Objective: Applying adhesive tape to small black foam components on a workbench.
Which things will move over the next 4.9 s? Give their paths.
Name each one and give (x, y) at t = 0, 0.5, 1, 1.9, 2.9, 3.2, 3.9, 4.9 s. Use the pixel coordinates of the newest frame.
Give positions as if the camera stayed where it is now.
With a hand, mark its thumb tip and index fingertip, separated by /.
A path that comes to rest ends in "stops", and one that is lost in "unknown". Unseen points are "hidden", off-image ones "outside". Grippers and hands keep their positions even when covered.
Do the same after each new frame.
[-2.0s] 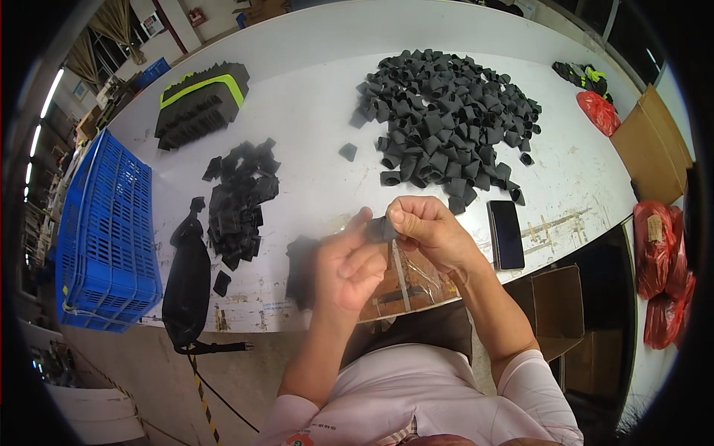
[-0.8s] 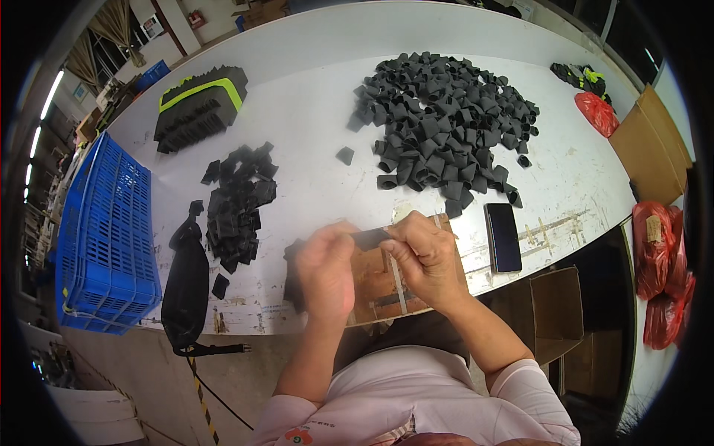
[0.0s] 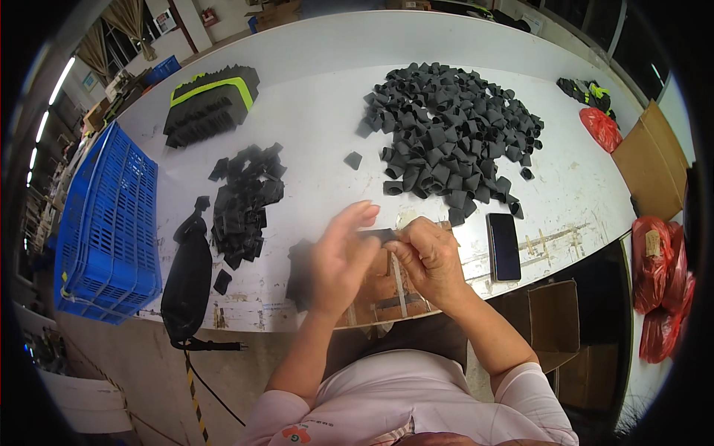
small black fabric sleeve: (379, 236) (390, 228) (398, 223) hidden hidden hidden hidden hidden
small black fabric sleeve: hidden hidden hidden (351, 283) (357, 288) (368, 277) (381, 298) (394, 243)
left hand: (368, 233)/(372, 220) (380, 235)/(387, 240) (335, 219)/(339, 225) (337, 289)/(339, 284) (359, 301)/(355, 298) (352, 289)/(346, 282) (367, 300)/(360, 279) (386, 236)/(390, 216)
right hand: (391, 248)/(406, 248) (397, 240)/(410, 242) (405, 231)/(418, 240) (352, 301)/(360, 297) (365, 301)/(368, 293) (376, 292)/(376, 282) (385, 287)/(388, 298) (403, 228)/(403, 229)

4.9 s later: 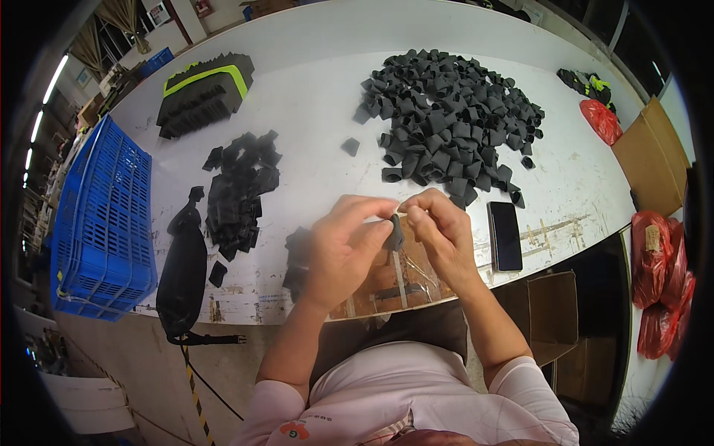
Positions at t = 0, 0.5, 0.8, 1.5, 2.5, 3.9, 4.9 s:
small black fabric sleeve: (394, 233) (377, 224) (373, 228) (390, 223) hidden hidden hidden
small black fabric sleeve: hidden hidden hidden hidden (363, 288) (375, 285) (384, 229)
left hand: (386, 226)/(390, 204) (347, 213)/(349, 212) (352, 223)/(353, 222) (395, 231)/(392, 227) (350, 288)/(350, 279) (364, 284)/(361, 273) (359, 219)/(353, 193)
right hand: (404, 217)/(403, 218) (383, 248)/(397, 222) (392, 236)/(399, 230) (406, 234)/(411, 232) (362, 278)/(360, 279) (383, 278)/(380, 276) (421, 231)/(424, 208)

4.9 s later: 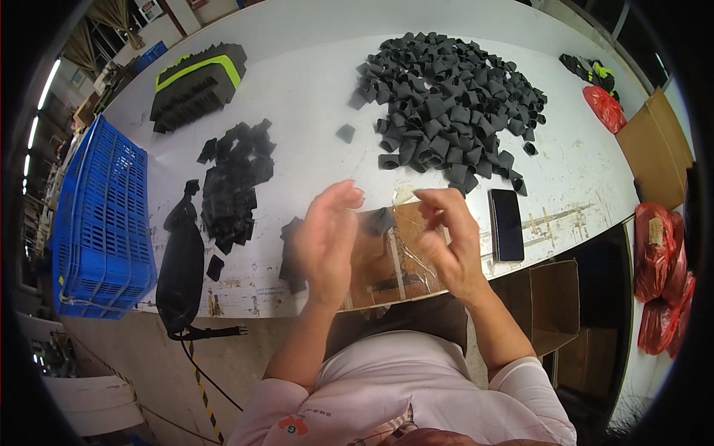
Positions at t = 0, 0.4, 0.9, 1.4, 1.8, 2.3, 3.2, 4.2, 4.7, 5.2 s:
small black fabric sleeve: (379, 222) (383, 226) (394, 229) (368, 214) (373, 222) (389, 218) hidden hidden hidden hidden
small black fabric sleeve: hidden hidden hidden hidden hidden hidden (354, 256) (374, 264) (374, 260) (377, 268)
left hand: (353, 212)/(346, 184) (363, 225)/(373, 205) (376, 224)/(389, 209) (341, 211)/(350, 204) (354, 222)/(360, 211) (374, 216)/(376, 212) (350, 274)/(351, 272) (368, 280)/(368, 278) (363, 267)/(356, 259) (366, 264)/(365, 254)
right hand: (418, 224)/(422, 198) (383, 247)/(395, 205) (415, 217)/(418, 210) (381, 226)/(390, 212) (385, 233)/(391, 226) (389, 227)/(405, 229) (355, 279)/(360, 259) (377, 277)/(384, 257) (383, 271)/(384, 261) (390, 266)/(389, 276)

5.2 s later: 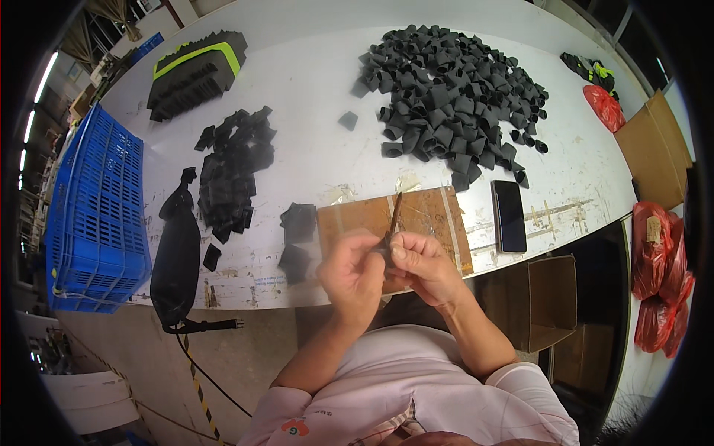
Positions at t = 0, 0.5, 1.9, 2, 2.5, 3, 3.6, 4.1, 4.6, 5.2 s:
small black fabric sleeve: (384, 254) (386, 219) (377, 200) (375, 205) (395, 207) (385, 209) (399, 212) hidden hidden hidden
small black fabric sleeve: hidden hidden hidden hidden hidden hidden hidden hidden (343, 238) (352, 252)
left hand: (371, 251)/(371, 239) (353, 218)/(388, 170) (340, 196)/(349, 195) (339, 206)/(349, 202) (383, 204)/(386, 197) (371, 211)/(371, 205) (366, 222)/(365, 220) (313, 235)/(307, 230) (321, 249)/(332, 240) (332, 255)/(337, 255)
right hand: (397, 251)/(396, 262) (401, 186)/(406, 203) (392, 221)/(399, 199) (397, 218)/(400, 199) (402, 217)/(397, 199) (391, 216)/(396, 210) (408, 217)/(416, 214) (425, 248)/(417, 267) (360, 255)/(361, 272) (363, 243)/(360, 250)

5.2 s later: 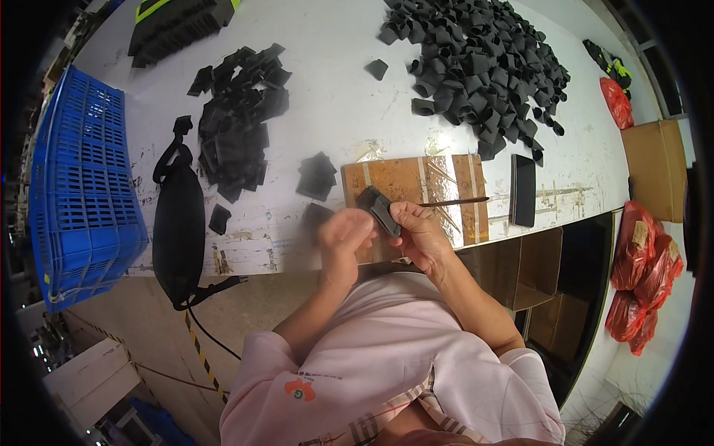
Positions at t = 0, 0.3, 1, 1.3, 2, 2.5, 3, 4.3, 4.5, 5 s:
small black fabric sleeve: (385, 216) (385, 223) (420, 235) (434, 237) (447, 194) (465, 205) (443, 194) (504, 135) hidden hidden
small black fabric sleeve: (369, 201) (372, 202) (380, 204) (380, 204) hidden hidden hidden (374, 204) (364, 201) (446, 239)
left hand: (366, 220)/(369, 219) (375, 224)/(375, 223) (415, 238)/(415, 225) (417, 226)/(421, 220) (423, 186)/(432, 167) (450, 198)/(459, 185) (421, 186)/(424, 185) (371, 191)/(364, 164) (360, 199)/(354, 184) (432, 222)/(438, 220)
right hand: (395, 207)/(391, 213) (392, 215)/(389, 222) (422, 230)/(422, 231) (455, 230)/(452, 244) (467, 170)/(455, 192) (464, 218)/(480, 184) (455, 208)/(468, 199) (518, 150)/(494, 156) (473, 200)/(463, 201) (466, 226)/(453, 232)

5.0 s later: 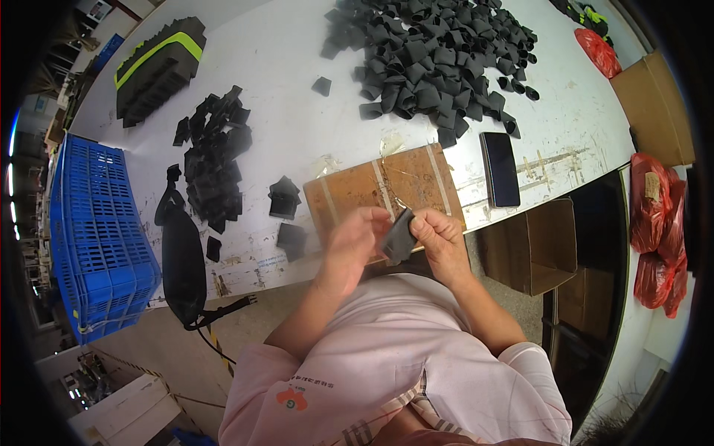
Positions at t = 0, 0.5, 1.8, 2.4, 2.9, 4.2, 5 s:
small black fabric sleeve: (398, 236) (403, 248) (389, 214) (385, 199) (385, 225) (377, 198) (357, 190)
left hand: (370, 223)/(385, 220) (391, 239)/(392, 234) (374, 215)/(374, 215) (373, 214)/(372, 212) (369, 233)/(372, 210) (363, 195)/(359, 159) (323, 187)/(335, 177)
right hand: (415, 219)/(406, 229) (408, 226)/(408, 244) (395, 216)/(399, 206) (390, 215)/(395, 206) (391, 216)/(391, 212) (391, 189)/(399, 176) (376, 204)/(385, 190)

